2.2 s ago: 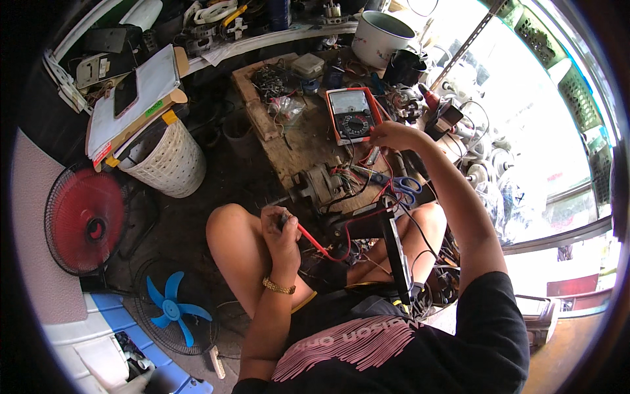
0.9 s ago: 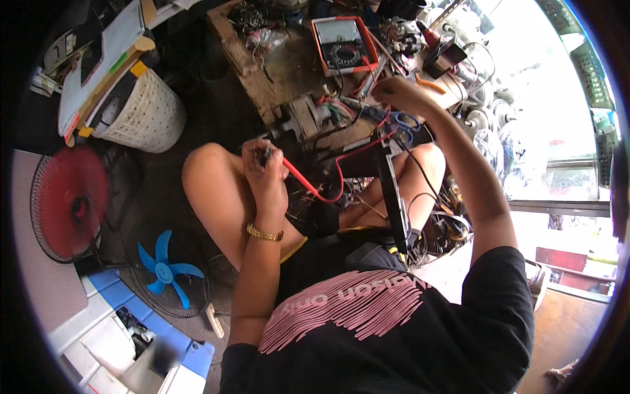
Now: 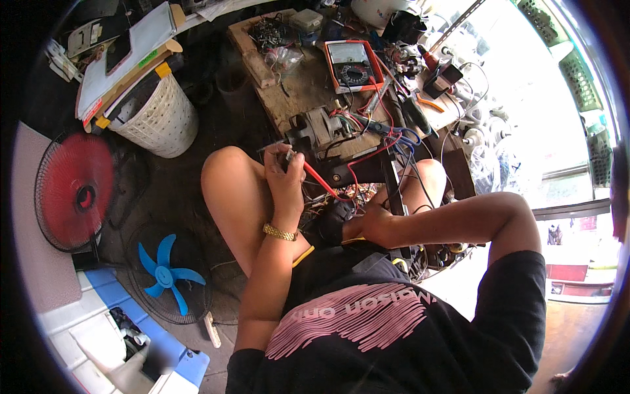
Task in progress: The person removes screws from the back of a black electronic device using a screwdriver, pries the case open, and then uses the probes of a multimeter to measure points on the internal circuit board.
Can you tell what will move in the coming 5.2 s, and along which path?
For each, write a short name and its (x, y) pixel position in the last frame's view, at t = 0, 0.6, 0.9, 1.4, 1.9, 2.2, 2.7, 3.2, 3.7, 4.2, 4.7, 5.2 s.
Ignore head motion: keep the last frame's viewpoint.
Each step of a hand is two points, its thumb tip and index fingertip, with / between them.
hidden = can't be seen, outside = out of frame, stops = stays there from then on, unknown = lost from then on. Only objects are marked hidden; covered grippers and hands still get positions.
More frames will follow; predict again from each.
right hand: (360, 235)/(354, 236) (374, 98)/(374, 103) (366, 108)/(372, 116) (361, 114)/(370, 118) (361, 117)/(364, 120) (363, 117)/(362, 119) (355, 118)/(362, 121) (358, 123)/(359, 120) (358, 109)/(356, 101) (372, 234)/(362, 234) (373, 230)/(360, 231) (370, 222)/(364, 221)

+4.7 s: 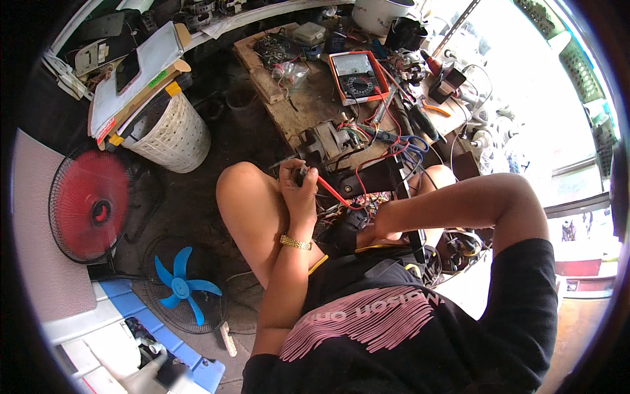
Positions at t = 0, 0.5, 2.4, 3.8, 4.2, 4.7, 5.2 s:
red and black test probes with leads: (328, 187) (327, 188) (337, 183) (334, 184) (336, 202) (382, 219) (382, 219)
left hand: (314, 169)/(302, 163) (311, 169)/(301, 164) (321, 164)/(310, 159) (319, 167)/(309, 160) (319, 186)/(309, 171) (341, 191)/(342, 190) (335, 79)/(336, 85)
right hand: (387, 238)/(375, 239) (384, 230)/(379, 230) (368, 113)/(376, 117) (360, 117)/(364, 121) (380, 90)/(382, 98) (382, 91)/(387, 98) (370, 86)/(373, 85)

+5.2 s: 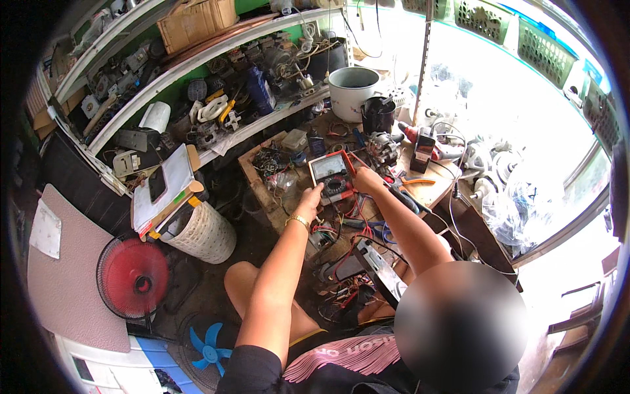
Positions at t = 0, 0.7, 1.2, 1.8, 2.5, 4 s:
orange analog multimeter: (334, 176) (326, 135) (318, 130) (341, 157) (337, 156) (202, 144)
red and black test probes with leads: (340, 298) (340, 298) hidden hidden hidden (391, 158)
left hand: (322, 180)/(326, 184) (297, 141)/(296, 125) (299, 148)/(283, 136) (312, 162)/(312, 145) (294, 156)/(303, 146) (160, 154)/(183, 136)
right hand: (354, 178)/(359, 176) (359, 165)/(353, 158) (335, 188)/(340, 175) (338, 182)/(338, 165) (316, 178)/(305, 172) (390, 154)/(392, 154)

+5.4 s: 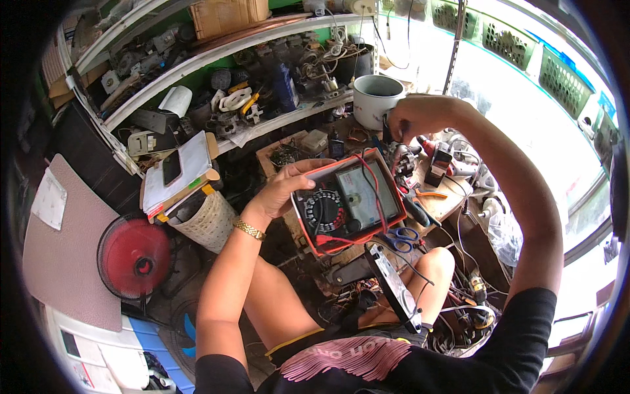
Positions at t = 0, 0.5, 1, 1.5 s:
orange analog multimeter: (346, 202) (325, 188) (298, 124) (291, 144)
red and black test probes with leads: (392, 146) (384, 164) (333, 202) (387, 119)
left hand: (309, 182)/(330, 164) (282, 175)/(300, 170) (255, 113)/(270, 113) (262, 148)/(261, 132)
right hand: (406, 146)/(395, 139) (382, 148)/(378, 143) (350, 157)/(327, 154) (366, 71)/(363, 92)

